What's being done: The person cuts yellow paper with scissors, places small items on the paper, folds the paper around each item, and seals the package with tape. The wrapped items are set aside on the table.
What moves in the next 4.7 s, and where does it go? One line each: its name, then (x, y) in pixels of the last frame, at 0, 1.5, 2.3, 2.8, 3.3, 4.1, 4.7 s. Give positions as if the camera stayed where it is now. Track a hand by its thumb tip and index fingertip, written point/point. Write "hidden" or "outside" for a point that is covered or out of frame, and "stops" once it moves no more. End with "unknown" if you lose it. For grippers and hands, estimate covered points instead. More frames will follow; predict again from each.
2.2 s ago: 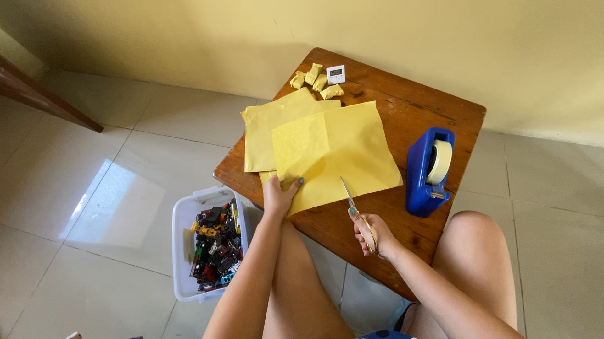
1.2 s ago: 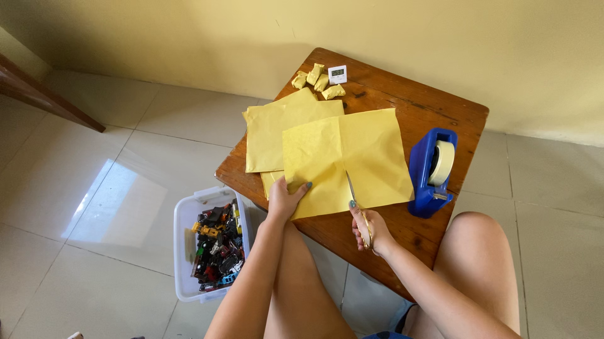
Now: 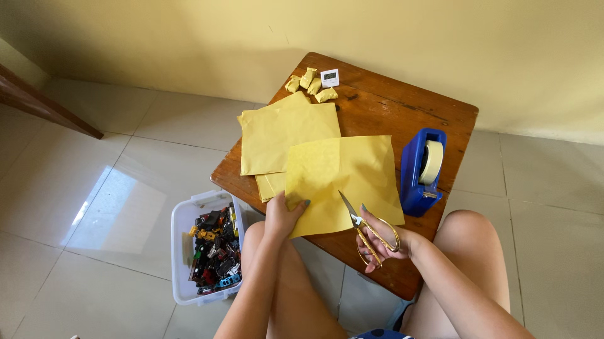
gold-handled scissors: (360, 223) (353, 205) (362, 221) (364, 225) (360, 220) stops
yellow wrapping paper sheet: (342, 185) (345, 183) (331, 206) (324, 220) (327, 228) (332, 228) (330, 223)
left hand: (307, 202)/(298, 193) (311, 203)/(303, 198) (324, 179)/(326, 149) (322, 191)/(342, 171) (326, 194)/(347, 172) (332, 201)/(355, 183) (334, 188)/(350, 174)
right hand: (363, 207)/(364, 245) (351, 203)/(349, 223) (360, 218)/(367, 237) (366, 227)/(358, 237) (359, 225)/(350, 228) (359, 222)/(349, 224) (361, 221)/(355, 233)

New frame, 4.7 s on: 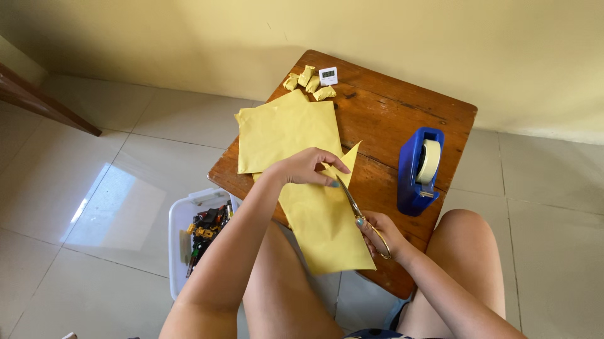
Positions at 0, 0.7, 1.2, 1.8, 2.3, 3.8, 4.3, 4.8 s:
gold-handled scissors: (360, 218) (362, 213) (373, 184) (352, 171) (357, 173) (363, 180) stops
yellow wrapping paper sheet: (327, 220) (332, 222) (307, 200) (324, 241) (324, 222) (348, 209) (345, 206) (347, 214)
yellow paper half sheet: hidden hidden (318, 133) (343, 158) (350, 166) stops
left hand: (332, 185)/(349, 172) (329, 190)/(349, 175) (284, 169)/(291, 151) (312, 197)/(316, 180) (311, 187)/(312, 176) (304, 213)/(304, 211) (307, 212)/(307, 208) (252, 202)/(245, 194)
right hand: (359, 219)/(353, 231) (359, 220)/(356, 224) (364, 193)/(371, 196) (357, 186)/(366, 177) (343, 191)/(349, 177) (371, 226)/(378, 220) (376, 211)/(384, 210) (374, 221)/(379, 202)

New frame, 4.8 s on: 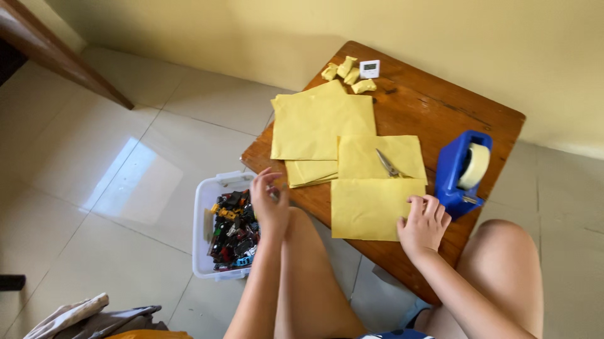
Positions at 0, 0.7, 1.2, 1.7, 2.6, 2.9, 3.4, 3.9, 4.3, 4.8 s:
yellow wrapping paper sheet: (376, 209) (385, 222) (385, 222) (385, 222) (385, 222) (385, 222) (379, 226) stops
green and brown toy truck: hidden (211, 251) (220, 251) (214, 236) (391, 203) (391, 213) (394, 219) (390, 222) (393, 215) (395, 216)
left hand: (285, 187)/(279, 178) (202, 262)/(196, 259) (222, 264)/(221, 264) (212, 246)/(210, 247) (369, 215)/(365, 193) (374, 225)/(369, 203) (373, 189)/(376, 178) (379, 196)/(376, 190) (378, 203)/(382, 200) (374, 211)/(386, 207)
right hand: (403, 219)/(411, 200) (247, 220)/(241, 214) (248, 228)/(243, 225) (244, 215)/(243, 212) (406, 217)/(405, 194) (405, 225)/(404, 204) (405, 231)/(407, 209) (402, 235)/(403, 213) (404, 229)/(409, 210) (405, 228)/(410, 211)

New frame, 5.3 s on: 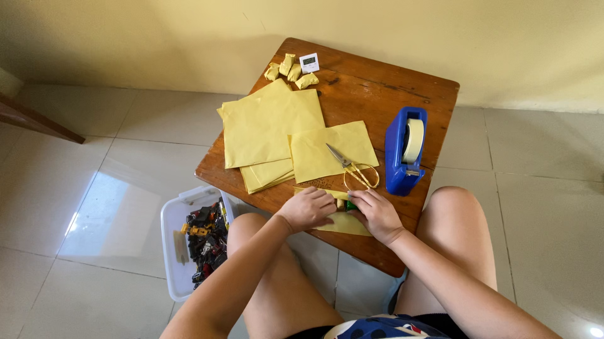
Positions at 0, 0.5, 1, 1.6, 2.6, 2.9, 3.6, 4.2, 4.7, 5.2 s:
left hand: (330, 223)/(329, 211) (332, 233)/(333, 228) (337, 225)/(340, 221) (335, 216)/(339, 211) (334, 202)/(332, 188) (323, 187)/(319, 185) (310, 187)/(308, 184) (312, 188)/(310, 186) (302, 198)/(274, 184) (298, 216)/(279, 208)
right hand: (351, 212)/(351, 200) (352, 213)/(351, 201) (354, 212)/(351, 203) (352, 214)/(347, 203) (358, 210)/(355, 200) (353, 217)/(352, 196) (333, 210)/(352, 199) (326, 217)/(346, 203) stops

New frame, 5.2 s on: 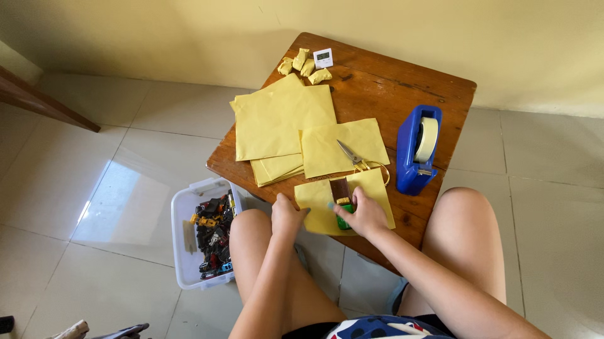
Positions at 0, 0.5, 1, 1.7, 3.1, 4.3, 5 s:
yellow wrapping paper sheet: (342, 202) (356, 203) (356, 202) (361, 201) (344, 203) (340, 198) (346, 192)
left hand: (308, 209)/(289, 201) (344, 197)/(339, 195) (349, 201)/(349, 195) (358, 211)/(354, 196) (347, 208)/(323, 173) (333, 201)/(331, 203) (344, 215)/(335, 197)
right hand: (334, 208)/(357, 203) (345, 200)/(351, 199) (356, 194)/(353, 198) (382, 199)/(392, 199) (344, 201)/(347, 203) (340, 218)/(341, 203) (351, 210)/(340, 199)

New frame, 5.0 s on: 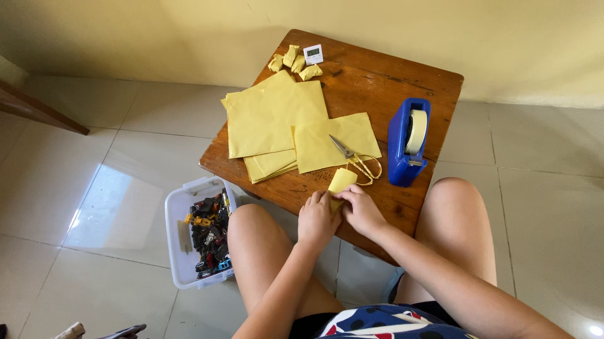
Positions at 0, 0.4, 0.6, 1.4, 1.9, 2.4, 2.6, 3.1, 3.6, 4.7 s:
yellow wrapping paper sheet: (339, 189) (342, 206) (348, 208) (347, 193) (358, 193) (358, 193) (359, 192) (358, 193) (358, 193) (353, 194)
left hand: (338, 211)/(328, 194) (329, 223)/(336, 197) (327, 216)/(343, 198) (342, 204)/(337, 192) (348, 199)/(348, 186) stops
right hand: (344, 207)/(333, 196) (350, 209)/(342, 196) (350, 201)/(347, 194) (356, 198)/(360, 194) (384, 175)/(387, 171) (409, 154)/(411, 157) (411, 155)/(411, 162) (406, 175)/(409, 179) (398, 192)/(398, 191) (362, 202)/(364, 197)

